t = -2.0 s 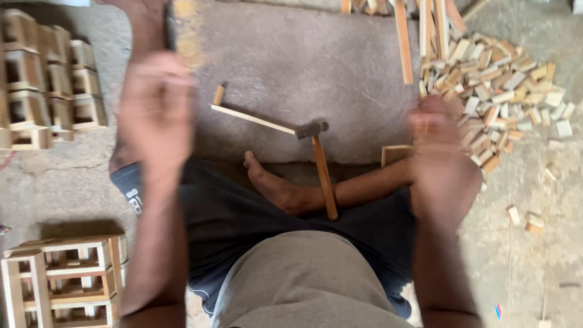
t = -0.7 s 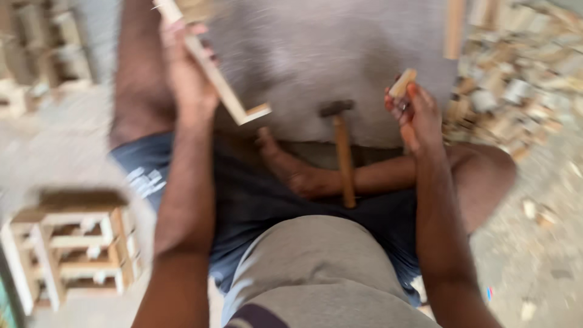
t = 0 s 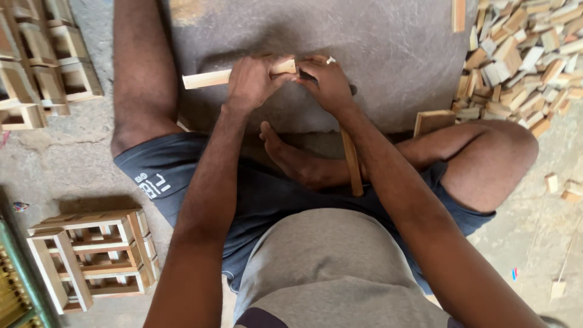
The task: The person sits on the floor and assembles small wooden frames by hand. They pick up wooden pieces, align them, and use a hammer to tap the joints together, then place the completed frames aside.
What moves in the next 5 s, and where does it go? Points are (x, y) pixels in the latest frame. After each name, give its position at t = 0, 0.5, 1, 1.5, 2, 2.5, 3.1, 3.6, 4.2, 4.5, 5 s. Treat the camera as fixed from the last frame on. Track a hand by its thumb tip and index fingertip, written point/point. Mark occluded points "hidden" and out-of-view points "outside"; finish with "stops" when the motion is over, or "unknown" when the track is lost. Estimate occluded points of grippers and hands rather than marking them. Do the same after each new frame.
hammer with wooden handle: (350, 146) (350, 146) (346, 137) (347, 114) (357, 142) (357, 142) (357, 142) (357, 142) (352, 134) (351, 107) (477, 174)
pale wooden strip with end block: (239, 75) (245, 74) (240, 79) (243, 82) (267, 64) (266, 77) (266, 77) (242, 80) (252, 83) stops
small tan wooden block: (298, 73) (295, 72) (292, 78) (269, 67) (235, 52) (217, 83) (217, 83) hidden hidden hidden hidden
orange-brown wooden strip: (458, 15) (458, 15) (458, 15) (458, 15) (458, 15) (462, 1) (348, 155) (275, 69) (305, 71) (302, 75) (279, 72)
left hand: (293, 77)/(289, 55) (293, 80)/(293, 58) (288, 84)/(288, 65) (292, 92)/(284, 42) (241, 68)/(227, 51) (192, 72)/(195, 52) (350, 163)/(354, 104) (297, 74)/(292, 50) (303, 73)/(300, 54) (302, 74)/(299, 54) (302, 76)/(296, 26)
right hand: (297, 81)/(296, 66) (294, 80)/(295, 66) (333, 126)/(344, 119) (339, 130)/(344, 117) (361, 131)/(369, 119) (443, 53)/(424, 48) (343, 156)/(345, 141) (357, 135)/(360, 116) (342, 142)/(348, 133) (337, 111)/(340, 98) (384, 132)/(381, 129)

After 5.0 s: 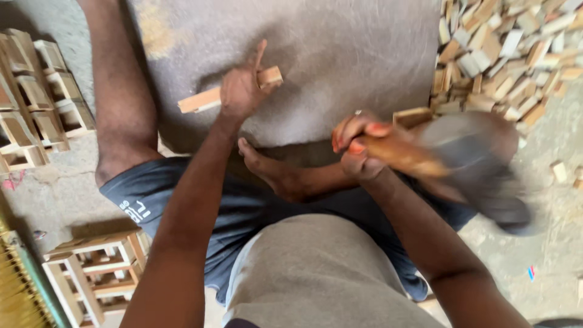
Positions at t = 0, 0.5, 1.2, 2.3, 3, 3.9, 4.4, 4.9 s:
hammer with wooden handle: (428, 162) (345, 115) (341, 109) (330, 93) (319, 124) stops
pale wooden strip with end block: (228, 98) (221, 80) (221, 99) (224, 94) (257, 116) hidden hidden hidden
orange-brown wooden strip: (228, 91) (206, 98) (232, 100) (226, 96) (115, 235) hidden hidden hidden
long pale wooden strip: hidden hidden hidden hidden outside outside outside (255, 138)
left hand: (275, 85)/(259, 38) (217, 52)/(222, 32) (276, 88)/(268, 69) (270, 81)/(258, 33) (173, 96)/(142, 82) (203, 86)/(211, 94) (219, 89)/(219, 83) (277, 132)/(281, 120)
right hand: (343, 130)/(343, 127) (336, 131)/(344, 137) (331, 125)/(336, 130) (337, 113)/(345, 105) (274, 166)/(273, 156) (358, 11)/(366, 9) outside (357, 114)/(356, 69)

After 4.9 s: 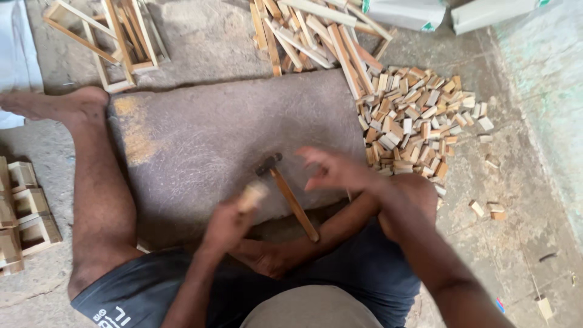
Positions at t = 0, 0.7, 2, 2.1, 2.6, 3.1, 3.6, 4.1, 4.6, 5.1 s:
hammer with wooden handle: (290, 196) (290, 196) (290, 196) (290, 196) (290, 188) (301, 215) stops
long pale wooden strip: (248, 200) (152, 206) (164, 196) (165, 198) (167, 205) (172, 206) (178, 198) (174, 209) (174, 201) (182, 192)
small pale wooden block: hidden hidden (361, 129) (327, 144) (320, 153) (314, 162) (290, 173) (283, 181) (284, 175) (271, 178)
left hand: (254, 206)/(256, 196) (120, 179)/(132, 168) (125, 176)/(135, 160) (132, 173)/(139, 160) (138, 170)/(148, 161) (139, 172)/(148, 159) (162, 171)/(156, 160) (141, 176)/(169, 171) (138, 176)/(164, 171) (153, 169)/(160, 156)
right hand: (315, 185)/(307, 154) (371, 149)/(384, 134) (368, 127)/(363, 119) (326, 144)/(322, 141) (283, 186)/(297, 177) (312, 164)/(308, 154) (287, 176)/(284, 173) (282, 187)/(279, 178) (283, 176)/(282, 171) (273, 185)/(276, 179)

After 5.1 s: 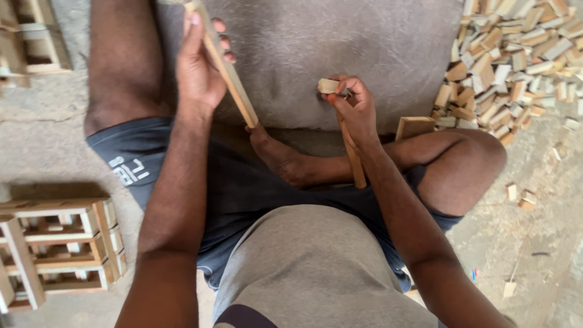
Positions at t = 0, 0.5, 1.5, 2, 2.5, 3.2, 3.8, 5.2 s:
hammer with wooden handle: (351, 148) (351, 148) (351, 148) (450, 161) (349, 130) (347, 145) stops
long pale wooden strip: (223, 64) (221, 54) (229, 68) (235, 72) (226, 49) (254, 78) (225, 27) (188, 67)
small pale wooden block: (329, 87) (293, 56) (285, 67) (287, 74) outside (218, 37) (233, 76) (253, 120)
small striped wooden block: hidden hidden hidden hidden hidden (454, 76) (357, 79) hidden
left hand: (191, 18)/(202, 3) (271, 40)/(265, 15) (287, 74)/(285, 54) (289, 79)/(284, 62) (199, 15)/(191, 7) (222, 47)/(206, 22) (222, 5)/outside (153, 34)/(172, 34)
right hand: (328, 96)/(335, 90) (291, 68)/(292, 46) (314, 93)/(332, 65) (369, 142)/(369, 133) (342, 144)/(351, 133) (448, 79)/(451, 64) (369, 78)/(354, 58) (550, 86)/(546, 75)

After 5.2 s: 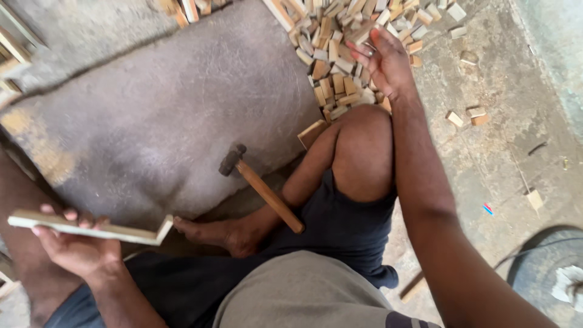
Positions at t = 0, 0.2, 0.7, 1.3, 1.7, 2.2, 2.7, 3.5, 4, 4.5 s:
hammer with wooden handle: (261, 189) (261, 189) (261, 189) (261, 189) (261, 189) (248, 186) (205, 171) (258, 192) stops
long pale wooden strip: (87, 229) (83, 219) (90, 197) (127, 192) (123, 198) (125, 198) (134, 194) (158, 173) stops
small pale wooden block: (165, 229) (162, 221) (154, 206) hidden hidden hidden hidden (186, 143) stops
small light-brown wooden block: (362, 35) (308, 76) (199, 155) (184, 156) (170, 164) (171, 167) (150, 181) (116, 204) stops
orange and white wooden strip: hidden hidden hidden hidden hidden hidden hidden outside (189, 2) (188, 238)
left hand: (33, 234)/(50, 221) (36, 218)/(53, 204) (22, 204)/(20, 186) (163, 174)/(149, 159) (162, 173)/(151, 159) (163, 174)/(151, 162) (170, 174)/(131, 144) (104, 210)/(96, 196) (83, 211)/(63, 186) (212, 215)/(208, 184)
right hand: (377, 37)/(367, 31) (310, 80)/(298, 59) (182, 175)/(176, 152) (171, 168)/(162, 156) (165, 174)/(157, 159) (228, 190)/(235, 172) (210, 188)/(212, 176) (174, 24)/(190, 16) (213, 38)/(199, 38) (210, 208)/(196, 197)

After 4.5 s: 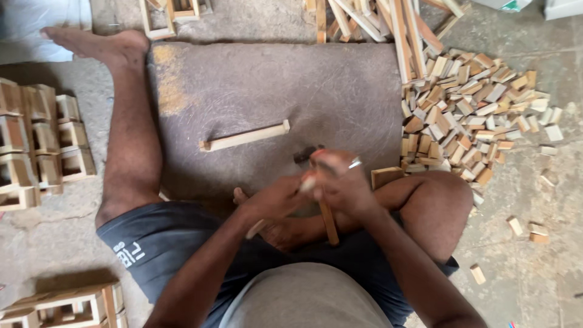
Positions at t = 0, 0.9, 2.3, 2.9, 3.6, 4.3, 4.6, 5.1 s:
hammer with wooden handle: (324, 205) (312, 183) (329, 112) (324, 146) (327, 145) (352, 134) (377, 125) (329, 134)
long pale wooden strip: (247, 138) (226, 135) (239, 113) (225, 137) (222, 136) (257, 134) (257, 130) (264, 143)
small pale wooden block: (286, 125) (277, 118) hidden hidden hidden (211, 143) (213, 145) (219, 140)
small light-brown wooden block: (205, 146) hidden hidden hidden hidden (292, 107) (282, 94) (303, 123)
orange and white wooden strip: (287, 202) (242, 128) (242, 112) (231, 132) (235, 131) (245, 115) (236, 111) (253, 120)
left hand: (319, 194)/(318, 165) (286, 122)/(280, 106) (277, 100)/(278, 89) (272, 136)/(264, 111) (281, 134)/(281, 119) (291, 143)/(282, 111) (279, 135)/(253, 100) (291, 142)/(265, 110)
right hand: (316, 186)/(315, 172) (313, 178)/(323, 164) (328, 147)/(332, 142) (320, 161)/(325, 166) (333, 172)/(337, 166) (338, 156)/(340, 157) (356, 139)/(356, 143) (315, 154)/(321, 153)

